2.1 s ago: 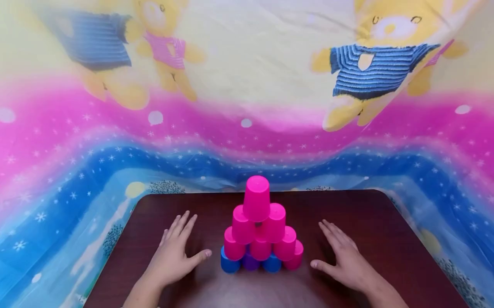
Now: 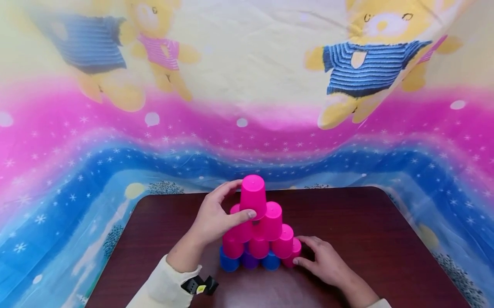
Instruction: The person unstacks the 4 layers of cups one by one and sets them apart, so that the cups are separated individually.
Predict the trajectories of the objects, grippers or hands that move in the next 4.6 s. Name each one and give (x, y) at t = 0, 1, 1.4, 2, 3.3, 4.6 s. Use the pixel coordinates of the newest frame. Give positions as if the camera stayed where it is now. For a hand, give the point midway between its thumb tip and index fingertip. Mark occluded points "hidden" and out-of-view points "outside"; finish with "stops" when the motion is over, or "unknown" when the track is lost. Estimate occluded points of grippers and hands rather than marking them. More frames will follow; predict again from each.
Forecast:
pink plastic cup: (253, 197) (250, 195) (240, 192) (226, 190) (203, 193) (185, 205)
left hand: (253, 197) (251, 197) (240, 195) (227, 192) (202, 195) (184, 206)

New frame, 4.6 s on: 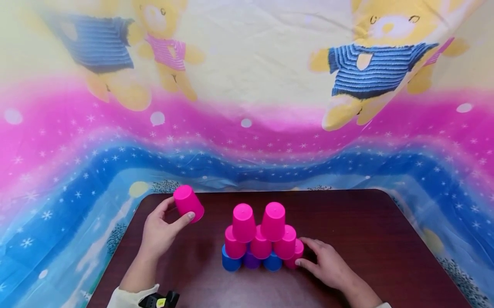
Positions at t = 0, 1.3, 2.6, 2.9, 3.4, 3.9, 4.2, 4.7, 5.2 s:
pink plastic cup: (188, 204) (172, 215) (163, 226) (160, 227) (159, 229) stops
left hand: (188, 205) (171, 216) (161, 228) (158, 230) (157, 232) (157, 234) (157, 234) (157, 231) (154, 222)

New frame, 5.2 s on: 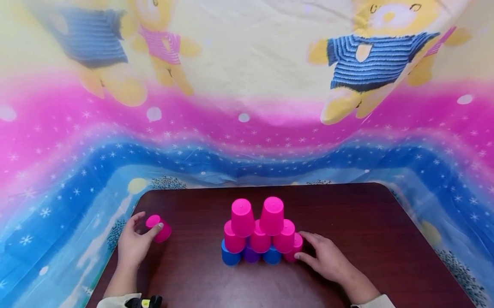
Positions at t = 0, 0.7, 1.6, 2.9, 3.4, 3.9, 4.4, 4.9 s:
left hand: (153, 219) (164, 207) (184, 205) (213, 209) (223, 213) (232, 214) (239, 215) (244, 216)

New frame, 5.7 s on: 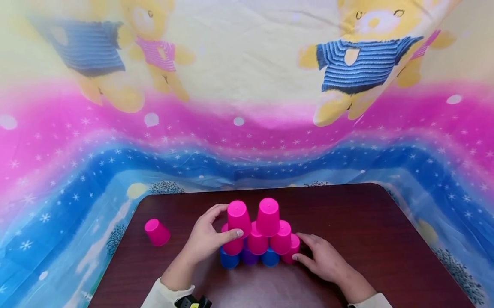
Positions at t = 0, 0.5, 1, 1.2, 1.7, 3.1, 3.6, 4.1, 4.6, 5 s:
pink plastic cup: (239, 219) (238, 219) (231, 218) (228, 217) (222, 217) (200, 218) (195, 220) (191, 223) (188, 226) (185, 229)
left hand: (241, 220) (239, 219) (232, 218) (229, 218) (222, 217) (200, 218) (195, 220) (191, 224) (188, 226) (185, 228)

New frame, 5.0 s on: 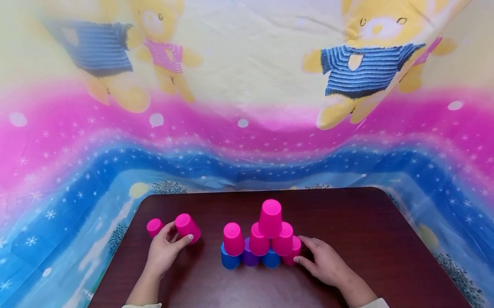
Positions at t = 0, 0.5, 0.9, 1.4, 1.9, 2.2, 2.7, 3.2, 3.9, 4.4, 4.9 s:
pink plastic cup: (188, 228) (185, 231) (182, 231) (179, 232) (175, 231) (173, 231) (174, 232) stops
left hand: (188, 228) (184, 231) (181, 233) (178, 234) (174, 234) (172, 233) (171, 232) (171, 223) (184, 210) (202, 207) (223, 208)

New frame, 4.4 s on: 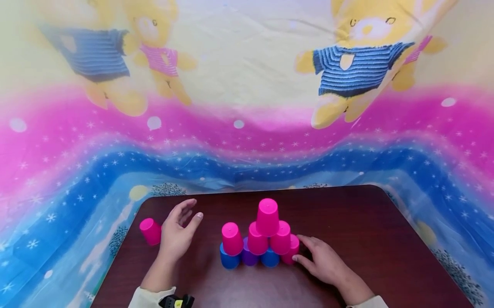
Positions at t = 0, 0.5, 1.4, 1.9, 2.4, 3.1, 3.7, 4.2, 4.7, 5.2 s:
pink plastic cup: (268, 217) (268, 217) (268, 217) (268, 217) (267, 218) (252, 215) (220, 212) (197, 217) (186, 228) (179, 233)
left hand: (200, 207) (220, 208) (253, 212) (265, 214) (271, 215) (254, 212) (220, 210) (196, 215) (184, 225) (177, 231)

